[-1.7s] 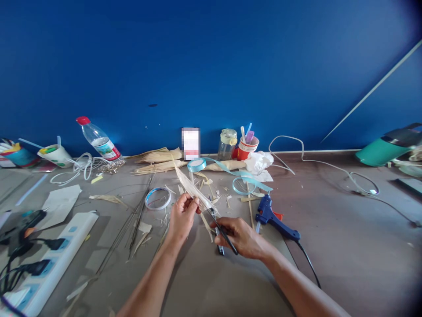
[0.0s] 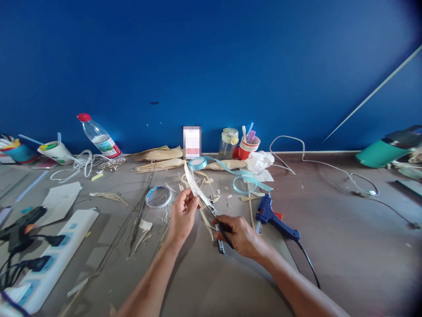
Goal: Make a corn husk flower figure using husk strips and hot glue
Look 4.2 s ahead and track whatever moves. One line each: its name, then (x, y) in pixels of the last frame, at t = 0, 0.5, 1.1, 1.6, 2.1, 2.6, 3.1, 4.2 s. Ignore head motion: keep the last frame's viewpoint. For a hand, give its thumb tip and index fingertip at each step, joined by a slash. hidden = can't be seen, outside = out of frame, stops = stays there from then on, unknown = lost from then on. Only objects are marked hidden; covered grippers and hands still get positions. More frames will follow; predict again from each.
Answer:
left hand: (199, 197)/(198, 191) (200, 199)/(200, 192) (204, 203)/(204, 192) (204, 202)/(202, 195) (200, 202)/(204, 202) (199, 200)/(202, 204) (203, 205)/(205, 210) (205, 207)/(203, 214)

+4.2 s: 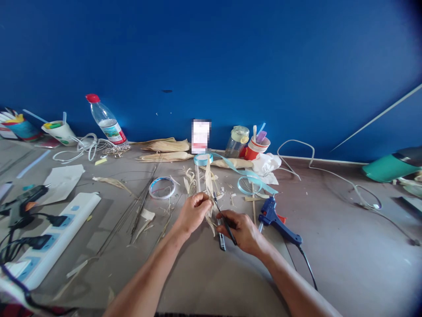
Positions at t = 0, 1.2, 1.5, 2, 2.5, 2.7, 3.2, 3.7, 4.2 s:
left hand: (211, 203)/(209, 209) (209, 197)/(210, 202) (211, 197)/(212, 198) (210, 200)/(213, 200) (209, 196)/(211, 199) (207, 194)/(207, 195) (209, 193)/(206, 195) (207, 193)/(205, 195) (209, 195)/(206, 192)

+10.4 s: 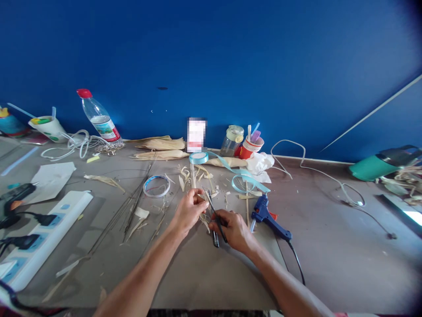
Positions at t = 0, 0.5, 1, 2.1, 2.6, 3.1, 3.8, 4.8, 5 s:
black-handled scissors: (216, 217) (229, 208) (231, 206) (236, 197) (235, 198) (235, 187) stops
small corn husk piece: (202, 198) (200, 195) (196, 190) (196, 189) (198, 191) (199, 192) (207, 193) (196, 186) (199, 188)
left hand: (208, 203)/(205, 194) (207, 198)/(204, 191) (202, 194)/(200, 195) (202, 191)/(199, 192) (207, 193)/(202, 193) (207, 193)/(203, 194) (205, 193)/(205, 190) (200, 189)/(198, 193) (203, 191)/(201, 195)
right hand: (212, 224)/(213, 225) (219, 212)/(221, 208) (220, 212)/(220, 209) (227, 204)/(230, 194) (228, 195)/(222, 195) unknown

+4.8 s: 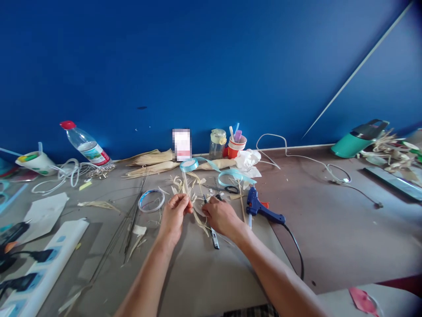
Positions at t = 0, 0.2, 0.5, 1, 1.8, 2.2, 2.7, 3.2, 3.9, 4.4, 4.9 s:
long pale corn husk: hidden hidden (200, 202) (207, 179) (198, 187) stops
small corn husk piece: (187, 195) (190, 196) (194, 197) (185, 192) (180, 190) (167, 187) (177, 189) (180, 190) (188, 194) (193, 195) (192, 195)
thin wooden stick: (243, 209) (243, 209) (243, 209) (243, 209) (243, 209) (243, 209) (243, 209) (228, 216) (236, 210) (244, 211) (256, 213)
light blue ribbon: (229, 173) (229, 173) (229, 173) (229, 173) (229, 173) (229, 173) (229, 173) (229, 173) (222, 176) (227, 180) (228, 165)
left hand: (190, 197)/(190, 200) (194, 198)/(194, 202) (196, 199)/(196, 203) (187, 195)/(187, 198) (181, 193)/(181, 195) (168, 191)/(168, 192) (178, 193)/(178, 194) (181, 194)/(182, 195) (189, 196)/(190, 198) (193, 196)/(193, 200) (193, 196)/(192, 199)
right hand: (206, 211)/(204, 215) (204, 204)/(200, 205) (202, 206)/(199, 199) (219, 191)/(218, 185) (201, 211)/(200, 211) (201, 211)/(202, 213) (234, 194)/(233, 189) (231, 191)/(228, 191) (229, 192)/(225, 188) (231, 181)/(232, 186) (241, 182)/(237, 170)

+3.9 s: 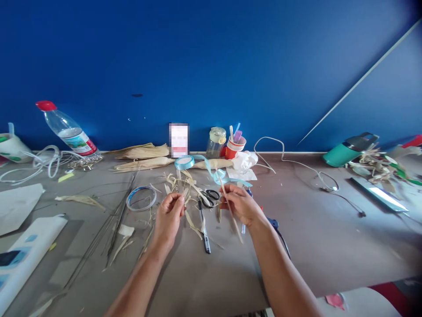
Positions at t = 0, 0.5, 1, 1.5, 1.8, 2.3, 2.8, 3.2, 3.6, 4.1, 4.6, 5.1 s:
small corn husk piece: (183, 194) (188, 195) (187, 195) (187, 197) (190, 197) (193, 201) (195, 202) (196, 203) (238, 190) (197, 199) (196, 203) (197, 204)
thin wooden stick: (232, 214) (241, 216) (253, 218) (238, 207) (203, 217) (203, 219) (203, 215) (207, 214) (246, 228) (224, 227) (241, 229) (202, 223)
light blue ribbon: (221, 177) (226, 182) (228, 166) (203, 184) stops
left hand: (184, 196)/(184, 198) (188, 197)/(188, 201) (188, 197)/(187, 200) (189, 198)/(189, 201) (190, 199)/(191, 203) (194, 202)/(194, 206) (194, 204)/(196, 208) (197, 207)/(198, 210) (183, 199)/(184, 203) (194, 203)/(196, 206) (198, 205)/(199, 210) (198, 208)/(200, 212)
right hand: (226, 194)/(222, 190) (229, 183)/(229, 189) (239, 184)/(236, 172) (237, 183)/(232, 178) (205, 204)/(197, 202) (200, 205)/(194, 208) (199, 201)/(205, 216) (198, 200)/(205, 218) (227, 188)/(229, 207) (205, 206)/(200, 208) (199, 204)/(205, 219) (199, 202)/(203, 221)

